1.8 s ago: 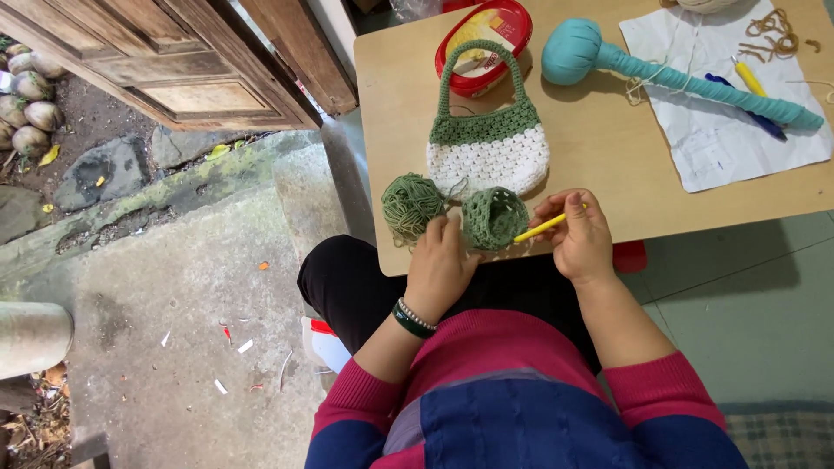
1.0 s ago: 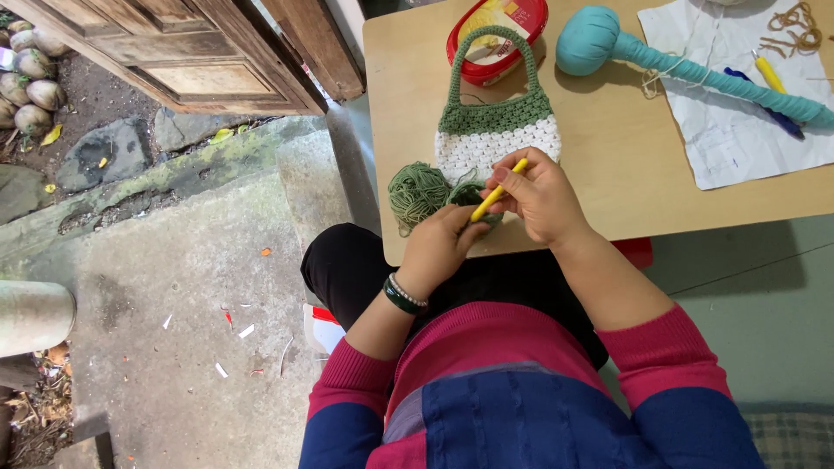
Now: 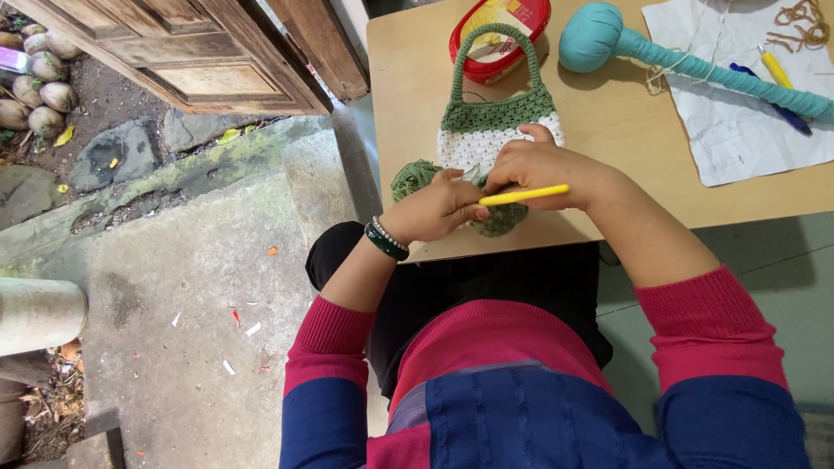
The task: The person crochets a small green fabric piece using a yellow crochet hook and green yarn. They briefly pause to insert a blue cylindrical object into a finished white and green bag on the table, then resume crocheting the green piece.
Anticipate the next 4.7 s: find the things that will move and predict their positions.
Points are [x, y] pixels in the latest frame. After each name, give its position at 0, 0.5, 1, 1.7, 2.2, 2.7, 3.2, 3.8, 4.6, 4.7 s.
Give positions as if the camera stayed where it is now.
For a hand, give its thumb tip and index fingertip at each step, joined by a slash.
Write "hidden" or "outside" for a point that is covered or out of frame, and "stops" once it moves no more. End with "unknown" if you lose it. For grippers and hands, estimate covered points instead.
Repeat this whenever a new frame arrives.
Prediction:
yellow crochet hook: [521, 195] [523, 226] [525, 180] [525, 164] [537, 179] [546, 206] [547, 209] [567, 202] [571, 235] [564, 237]
small green crochet piece: [500, 215] [494, 202] [499, 209] [498, 209] [504, 210] [499, 239] [495, 224] [511, 227] [510, 211] [502, 210]
left hand: [488, 213]/[482, 214] [489, 221]/[473, 219] [495, 201]/[487, 212] [495, 188]/[499, 204] [499, 214]/[510, 189] [516, 212]/[507, 154] [492, 230]/[483, 216] [492, 241]/[488, 215] [494, 228]/[493, 230] [485, 240]/[495, 232]
right hand: [496, 200]/[500, 196] [527, 222]/[531, 208] [523, 218]/[507, 179] [521, 193]/[524, 164] [538, 173]/[541, 171] [517, 204]/[515, 195] [514, 210]/[515, 203] [535, 202]/[534, 197] [535, 236]/[530, 220] [529, 236]/[524, 221]

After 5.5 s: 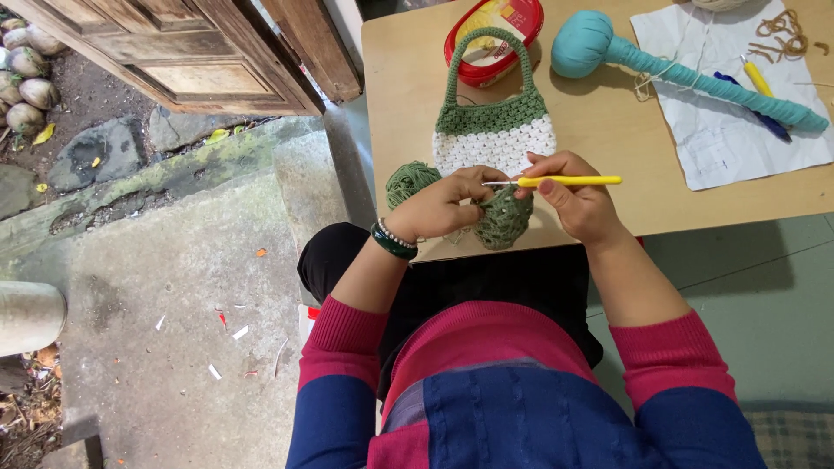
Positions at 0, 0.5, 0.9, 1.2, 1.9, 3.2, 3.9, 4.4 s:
yellow crochet hook: [563, 181] [545, 145] [544, 143] [559, 130] [492, 268] hidden [493, 227] [493, 227]
small green crochet piece: [502, 216] [488, 175] [486, 179] [494, 175] [500, 207] [525, 190] [567, 140] [573, 142]
left hand: [477, 211]/[502, 211] [435, 194]/[428, 179] [492, 214]/[469, 180] [484, 221]/[459, 188] [476, 211]/[468, 182] [490, 211]/[495, 216] [514, 147]/[497, 122] [482, 132]/[486, 122]
right hand: [538, 181]/[527, 175] [518, 141]/[512, 132] [529, 123]/[523, 113] [543, 117]/[528, 112] [474, 240]/[468, 235] [513, 200]/[516, 203] [554, 145]/[563, 140] [579, 154]/[585, 123]

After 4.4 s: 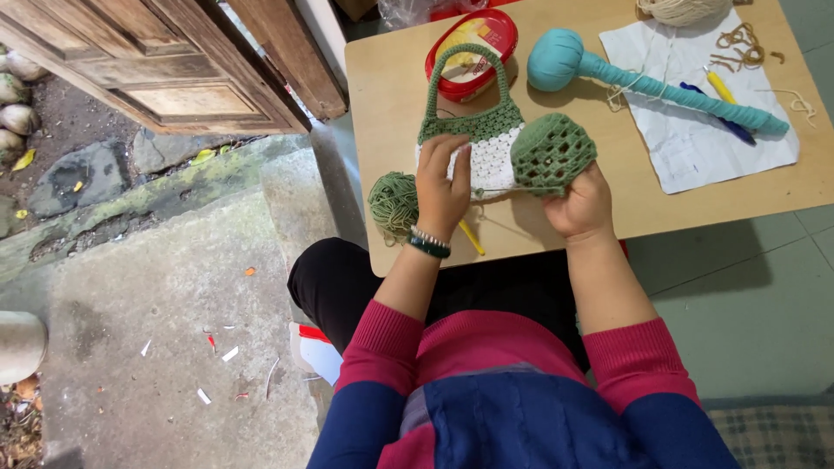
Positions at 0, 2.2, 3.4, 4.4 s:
small green crochet piece: [551, 154] [780, 48] [485, 229] [459, 197]
left hand: [465, 147]/[467, 137] [481, 171]/[482, 159] [434, 195]/[478, 188] [457, 217]/[447, 157]
right hand: [557, 165]/[561, 135] [775, 89]/[789, 42] [479, 174]/[477, 186] [480, 192]/[483, 195]

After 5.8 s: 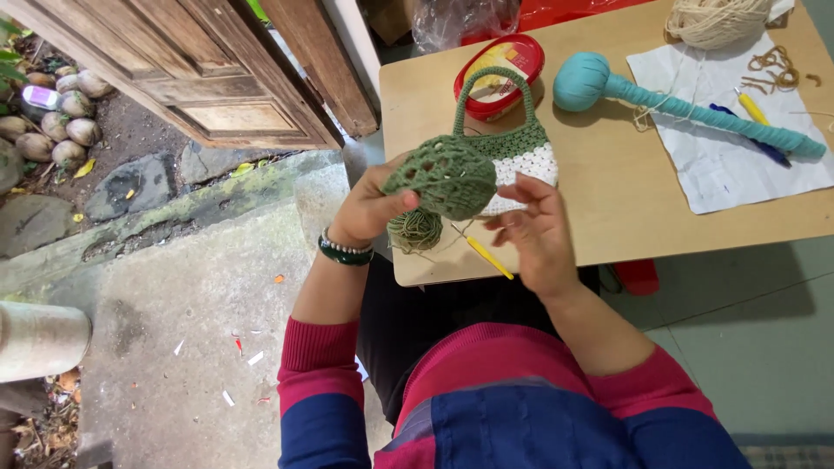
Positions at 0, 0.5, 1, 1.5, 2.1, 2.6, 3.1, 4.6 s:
small green crochet piece: [443, 179] [498, 209] [497, 205] [502, 187] [505, 168] [517, 197] [522, 184] [541, 190]
blue wrapped stick with ball head: [661, 102] [661, 102] [661, 102] [661, 102] [639, 66] [631, 99] [561, 87] [513, 99]
cream yarn ball: [719, 21] [719, 21] [719, 21] [719, 21] [681, 19] [679, 33] [701, 44] [701, 44]
left hand: [434, 198]/[448, 197] [479, 231]/[487, 202] [469, 204]/[487, 179] [469, 190]/[498, 165] [486, 180]/[496, 139] [492, 199]/[497, 147] [494, 205]/[503, 188] [532, 169]/[529, 134]
right hand: [512, 217]/[522, 181] [517, 226]/[507, 184] [540, 214]/[537, 187] [746, 93]/[710, 114] outside/[760, 17] [630, 72]/[635, 81] [528, 51]/[578, 75] [649, 11]/[652, 28]

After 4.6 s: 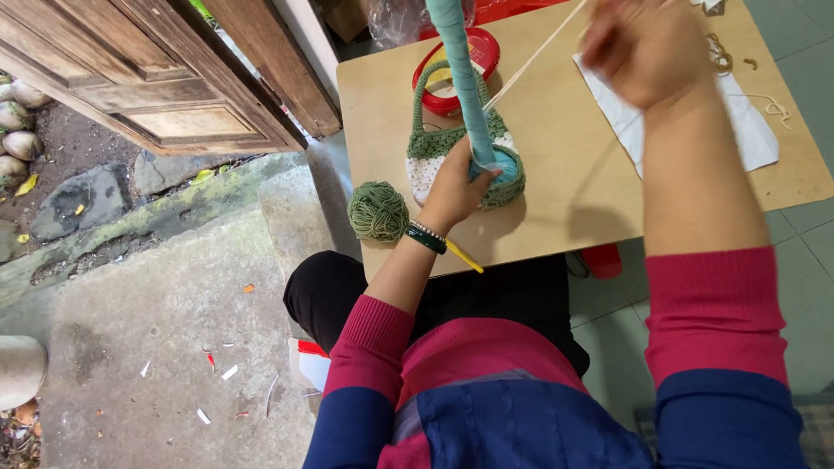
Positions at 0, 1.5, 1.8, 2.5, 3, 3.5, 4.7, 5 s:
small green crochet piece: [502, 186] [509, 137] [498, 139] [494, 149] [492, 151] [487, 187] [440, 164] [407, 165]
blue wrapped stick with ball head: [469, 98] [498, 62] [482, 62] [523, 67] [509, 68] [509, 87] [570, 158] [622, 146]
left hand: [492, 166]/[487, 132] [466, 101]/[470, 71] [460, 105]/[476, 79] [460, 111]/[475, 89] [455, 114]/[468, 97] [455, 160]/[467, 145] [397, 162]/[400, 161] [373, 167]/[399, 155]
right hand: [589, 9]/[593, 25] [545, 84]/[545, 92] [535, 92]/[535, 93] [530, 106]/[536, 114] [530, 108]/[533, 115] [499, 172]/[497, 147] [589, 147]/[564, 157] [622, 123]/[601, 141]

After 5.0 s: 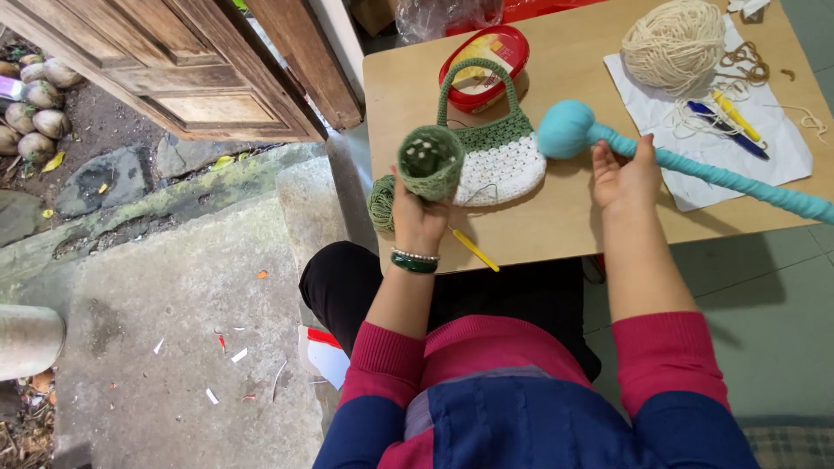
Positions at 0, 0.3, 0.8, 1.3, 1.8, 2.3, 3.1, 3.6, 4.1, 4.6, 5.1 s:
yellow crochet hook: [474, 249] [474, 249] [516, 235] [537, 208] [524, 213] [520, 243] [524, 234] [513, 222] [509, 231] [512, 243] [509, 255]
small green crochet piece: [430, 162] [359, 156] [364, 169] [495, 218] [499, 252] [479, 254] [485, 261] [494, 270] [491, 269] stops
blue wrapped stick with ball head: [652, 154] [633, 160] stops
left hand: [396, 162]/[423, 151] [318, 171]/[346, 148] [345, 181]/[363, 162] [466, 217]/[487, 208] [488, 244]/[492, 227] [472, 234]/[477, 220] [474, 221]/[480, 227] [487, 238]/[488, 234] [482, 238]/[479, 231] [481, 247]/[481, 241] [480, 250]/[487, 249]
right hand: [652, 129]/[627, 147] [587, 156]/[583, 168] [532, 246]/[533, 236] [506, 213]/[501, 206] [498, 216]/[494, 215] [494, 242]/[499, 239] [510, 234]/[510, 214] [503, 224]/[495, 224] [496, 231]/[491, 230] [501, 243]/[499, 238] [500, 249]/[497, 247]

